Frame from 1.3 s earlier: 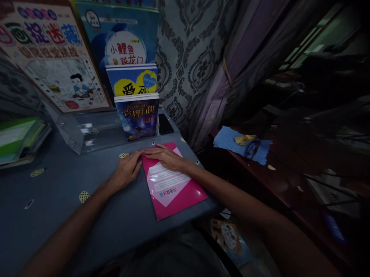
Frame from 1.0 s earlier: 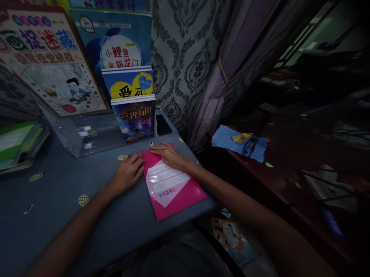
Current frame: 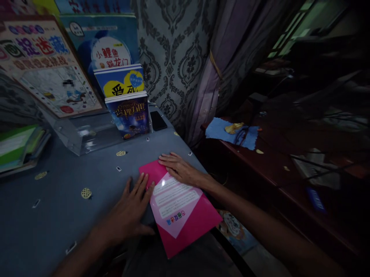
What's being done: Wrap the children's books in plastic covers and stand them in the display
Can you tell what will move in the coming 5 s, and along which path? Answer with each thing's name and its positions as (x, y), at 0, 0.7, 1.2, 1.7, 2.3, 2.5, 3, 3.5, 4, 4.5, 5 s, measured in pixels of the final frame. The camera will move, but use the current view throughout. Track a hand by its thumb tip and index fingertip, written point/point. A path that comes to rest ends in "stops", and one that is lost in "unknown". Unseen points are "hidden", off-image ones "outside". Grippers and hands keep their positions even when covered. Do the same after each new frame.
pink children's book in clear plastic cover: (176, 200) (181, 204) (177, 193) (179, 184) (156, 166) (154, 171) stops
left hand: (155, 230)/(156, 184) (156, 213)/(157, 189) (141, 187)/(147, 176) (138, 170)/(142, 171) (132, 163)/(134, 160) (136, 169)/(133, 163) (137, 171)/(132, 159) (135, 168)/(136, 160) stops
right hand: (167, 168)/(156, 163) (165, 174)/(156, 167) (184, 181)/(170, 177) (185, 200)/(171, 184) (172, 173)/(167, 163) (167, 170)/(165, 163) (165, 165)/(163, 161) (164, 166)/(163, 161) (167, 162)/(165, 153) (137, 160)/(126, 156) (142, 152)/(135, 148)

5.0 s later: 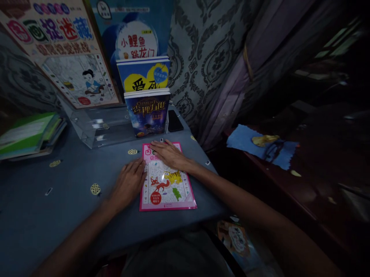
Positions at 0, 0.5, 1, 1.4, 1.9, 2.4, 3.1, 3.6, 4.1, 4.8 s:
pink children's book in clear plastic cover: (166, 174) (166, 174) (169, 175) (170, 177) (159, 159) (159, 159) (162, 159) (164, 158) stops
left hand: (144, 172)/(147, 163) (149, 174)/(148, 161) (149, 173)/(153, 163) (166, 197)/(160, 177) (157, 167)/(153, 152) (159, 166)/(158, 155) (183, 172)/(182, 166) (182, 172)/(182, 167) (183, 170)/(182, 169) (183, 170)/(182, 171)
right hand: (155, 153)/(147, 148) (158, 152)/(152, 147) (166, 153)/(162, 145) (168, 154)/(167, 145) (174, 162)/(177, 149) (180, 153)/(176, 147) (187, 147)/(184, 157) (194, 153)/(190, 163) (196, 155)/(189, 160) (197, 155)/(190, 160)

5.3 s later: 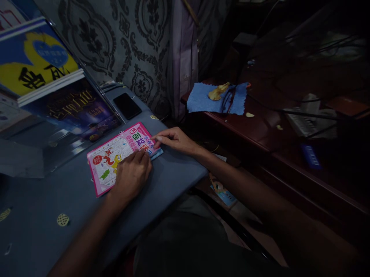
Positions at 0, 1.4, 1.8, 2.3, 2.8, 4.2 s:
pink children's book in clear plastic cover: (122, 158) (123, 156) (118, 159) (116, 162) (113, 165) (108, 171)
left hand: (147, 159)/(148, 158) (139, 171)/(139, 159) (104, 196)/(102, 175) (101, 197)/(104, 184) (95, 195)/(101, 193) (87, 198)/(94, 200)
right hand: (154, 138)/(151, 144) (159, 156)/(158, 157) (130, 175)/(129, 173) (101, 199)/(99, 192) (97, 200)/(101, 193) (99, 196)/(100, 195)

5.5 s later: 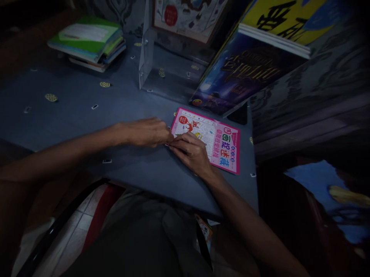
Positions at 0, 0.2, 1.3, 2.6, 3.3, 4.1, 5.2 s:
right hand: (169, 146)/(166, 147) (169, 148)/(165, 148) (171, 148)/(168, 149) (171, 147)/(169, 148) (173, 148)/(170, 150) (171, 123)/(172, 112) (172, 124)/(184, 111)

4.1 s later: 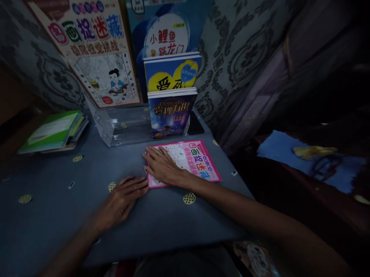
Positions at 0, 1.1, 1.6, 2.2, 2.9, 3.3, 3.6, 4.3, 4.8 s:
right hand: (144, 166)/(142, 156) (145, 166)/(152, 149) (164, 161)/(170, 146) (193, 157)/(196, 144) (215, 167)/(204, 156) (224, 184)/(211, 174) (226, 198)/(213, 184) (201, 208)/(197, 185) (176, 211)/(170, 188)

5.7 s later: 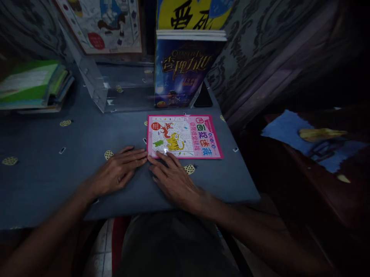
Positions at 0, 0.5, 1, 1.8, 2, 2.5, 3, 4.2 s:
pink children's book in clear plastic cover: (183, 137) (183, 137) (186, 137) (190, 148) (192, 148) (191, 145) (185, 137) (184, 137)
left hand: (134, 167)/(150, 160) (132, 163)/(146, 160) (159, 124)/(164, 120) (176, 180)/(169, 187) (171, 152)/(172, 151) (167, 162)/(171, 159) (162, 151)/(169, 143) (193, 119)/(193, 110)
right hand: (153, 176)/(149, 173) (149, 174)/(146, 171) (149, 173)/(147, 172) (215, 197)/(205, 193) (211, 194)/(203, 190) (226, 183)/(214, 179) (224, 168)/(210, 160) (218, 165)/(208, 167)

